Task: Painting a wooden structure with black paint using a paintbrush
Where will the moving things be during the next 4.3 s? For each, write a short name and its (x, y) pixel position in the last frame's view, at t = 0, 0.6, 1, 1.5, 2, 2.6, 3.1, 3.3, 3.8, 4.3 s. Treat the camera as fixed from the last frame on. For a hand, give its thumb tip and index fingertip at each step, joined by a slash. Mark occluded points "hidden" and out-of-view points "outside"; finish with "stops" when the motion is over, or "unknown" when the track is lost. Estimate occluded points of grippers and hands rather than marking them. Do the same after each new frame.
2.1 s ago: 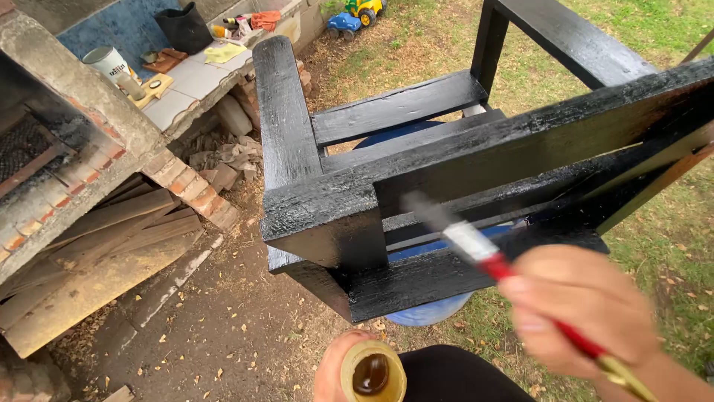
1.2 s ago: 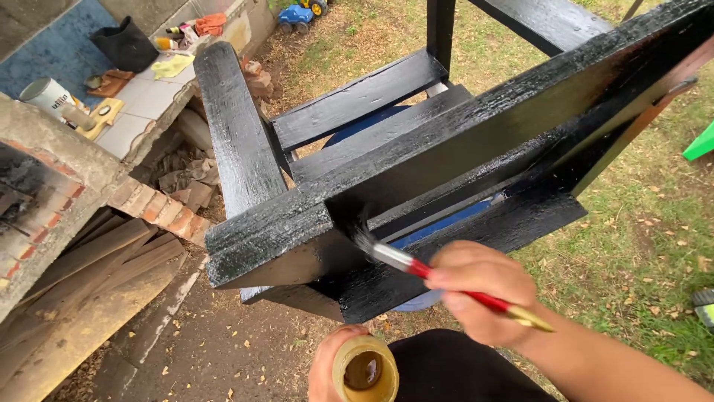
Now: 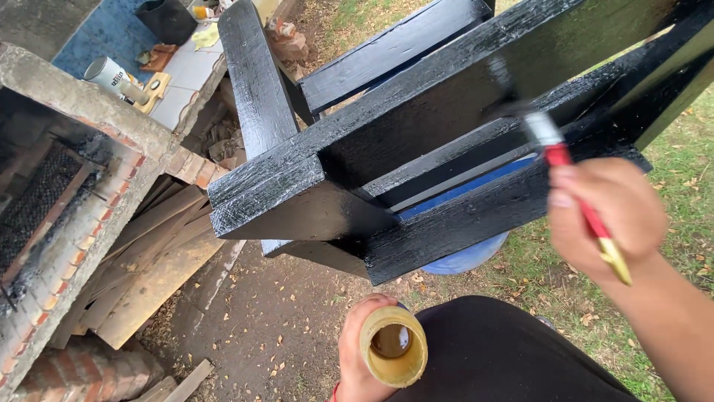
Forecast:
red-handled paintbrush: (560, 164) (432, 214) (575, 171) (511, 178) (458, 195) (555, 152) (561, 152) (677, 157) (508, 197) (652, 127)
yellowish open jar: (393, 345) (385, 351) (392, 352) (386, 357) (388, 344) (374, 327) (344, 323) (339, 318) (341, 308) (364, 304)
left hand: (418, 346)/(387, 306) (424, 355)/(381, 312) (424, 357)/(387, 313) (424, 360)/(384, 315) (429, 349)/(391, 305) (411, 334)/(383, 293) (378, 345)/(360, 293) (373, 347)/(352, 294) (370, 339)/(353, 285) (393, 335)/(366, 280)
right hand: (561, 184)/(561, 176) (442, 236)/(430, 221) (574, 198)/(579, 188) (520, 205)/(501, 200) (462, 219)/(455, 203) (551, 181)/(552, 167) (570, 171)/(569, 155) (671, 181)/(691, 163) (507, 221)/(491, 204) (639, 150)/(644, 130)

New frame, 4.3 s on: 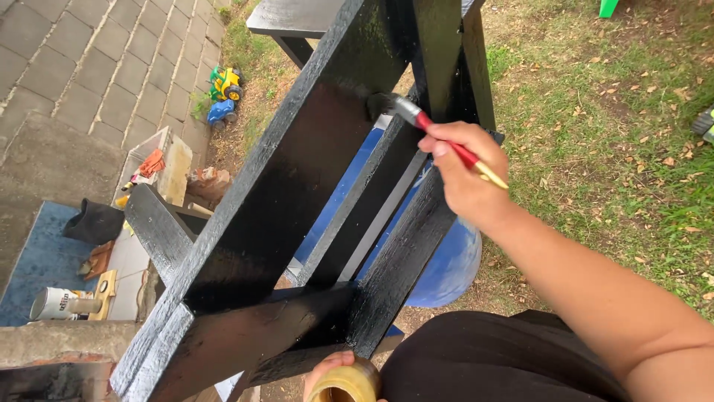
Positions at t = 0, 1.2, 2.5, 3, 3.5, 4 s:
red-handled paintbrush: (433, 128) (428, 169) (478, 113) (441, 174) (438, 97) (442, 117)
yellowish open jar: (346, 385) (344, 377) (347, 373) (355, 372) (361, 371) (363, 373)
right hand: (438, 146)/(432, 133) (435, 163)/(428, 165) (491, 114)/(490, 114) (455, 192)/(434, 193) (438, 100)/(445, 89) (448, 107)/(439, 120)

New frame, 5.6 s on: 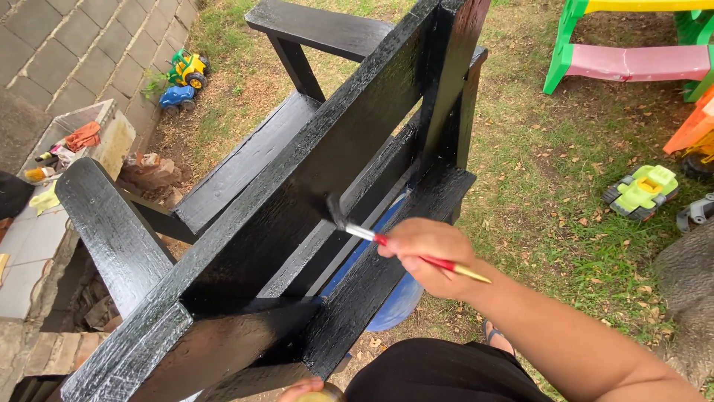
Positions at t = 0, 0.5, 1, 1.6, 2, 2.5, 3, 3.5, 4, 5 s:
red-handled paintbrush: (390, 243) (390, 247) (479, 140) (486, 154) (365, 276) (488, 110) (383, 212) (496, 98) (353, 252) (327, 267)
yellowish open jar: hidden hidden (330, 391) (343, 394) (352, 388) (355, 377) (355, 376) (357, 386) outside outside
right hand: (403, 252)/(385, 244) (402, 251)/(386, 264) (483, 154)/(481, 136) (495, 166)/(495, 149) (385, 293)/(371, 295) (492, 127)/(493, 106) (399, 221)/(381, 236) (504, 107)/(503, 87) (375, 276)/(359, 255) (345, 274)/(326, 265)

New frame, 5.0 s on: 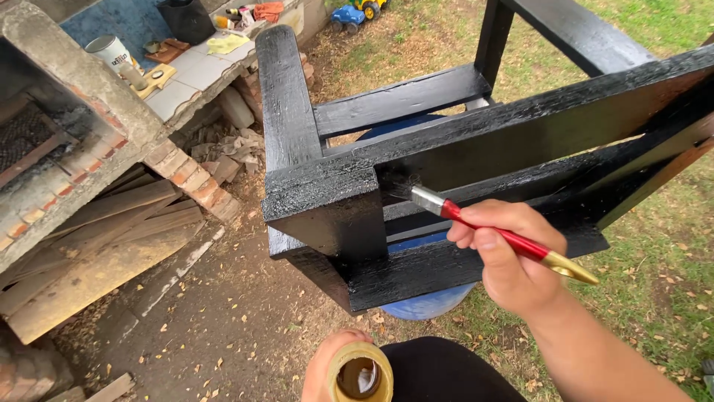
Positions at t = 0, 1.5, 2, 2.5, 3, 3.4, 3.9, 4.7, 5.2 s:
red-handled paintbrush: (466, 220) (503, 234) (667, 212) (601, 212) (691, 180) (562, 210) (670, 197) (629, 201) (541, 224)
yellowish open jar: (360, 374) (344, 364) (350, 340) (349, 336) (362, 337) (360, 340) (381, 349) (385, 351) (379, 334)
left hand: (353, 373)/(362, 341) (363, 381)/(350, 335) (346, 348)/(348, 328) (363, 356)/(357, 331) (356, 347)/(356, 328) (366, 354)/(358, 328) (374, 357)/(383, 322) (390, 351)/(393, 323) (376, 334)/(383, 321)
right hand: (481, 235)/(464, 218) (511, 248)/(498, 240) (658, 227)/(666, 205) (605, 228)/(585, 210) (674, 194)/(662, 177) (563, 230)/(536, 226) (656, 210)/(639, 199) (632, 220)/(615, 204) (536, 249)/(529, 235)

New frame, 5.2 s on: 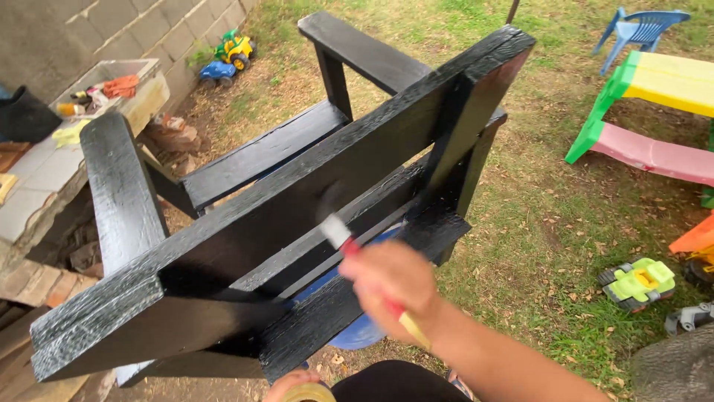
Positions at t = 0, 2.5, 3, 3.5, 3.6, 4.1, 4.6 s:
red-handled paintbrush: (358, 257) (492, 195) (483, 163) (462, 182) (406, 216) (349, 287) (341, 264)
yellowish open jar: (308, 394) hidden hidden (310, 394) (308, 401) outside outside
right hand: (362, 280)/(351, 271) (495, 220)/(473, 210) (483, 179)/(464, 170) (468, 202)/(454, 191) (413, 236)/(397, 232) (372, 319)/(352, 299) (350, 305)/(340, 272)

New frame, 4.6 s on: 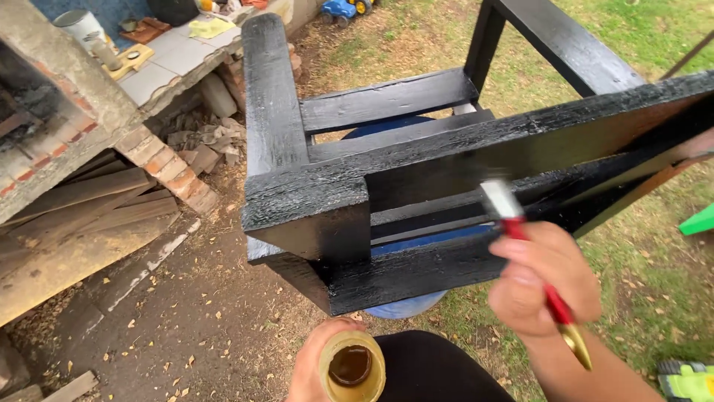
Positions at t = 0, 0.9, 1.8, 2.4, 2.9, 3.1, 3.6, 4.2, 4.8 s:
red-handled paintbrush: (520, 241) outside (448, 266) (682, 211) (519, 241) (427, 271) (547, 232) (572, 227) (436, 289)
yellowish open jar: (351, 366) (363, 348) (337, 362) (334, 338) (338, 357) (342, 368) (355, 381) (368, 381) (346, 384)
left hand: (368, 382)/(356, 328) (383, 366)/(374, 319) (375, 386)/(349, 333) (330, 349)/(335, 325) (360, 389)/(346, 329) (379, 394)/(353, 336) (385, 399)/(365, 343) (395, 399)/(382, 345) (369, 393)/(351, 343)
right hand: (526, 286)/(503, 248) outside/(701, 196) (457, 286)/(434, 280) (678, 218)/(665, 206) (513, 253)/(505, 243) (434, 288)/(413, 275) (552, 250)/(533, 239) (575, 243)/(559, 226) (446, 304)/(431, 289)

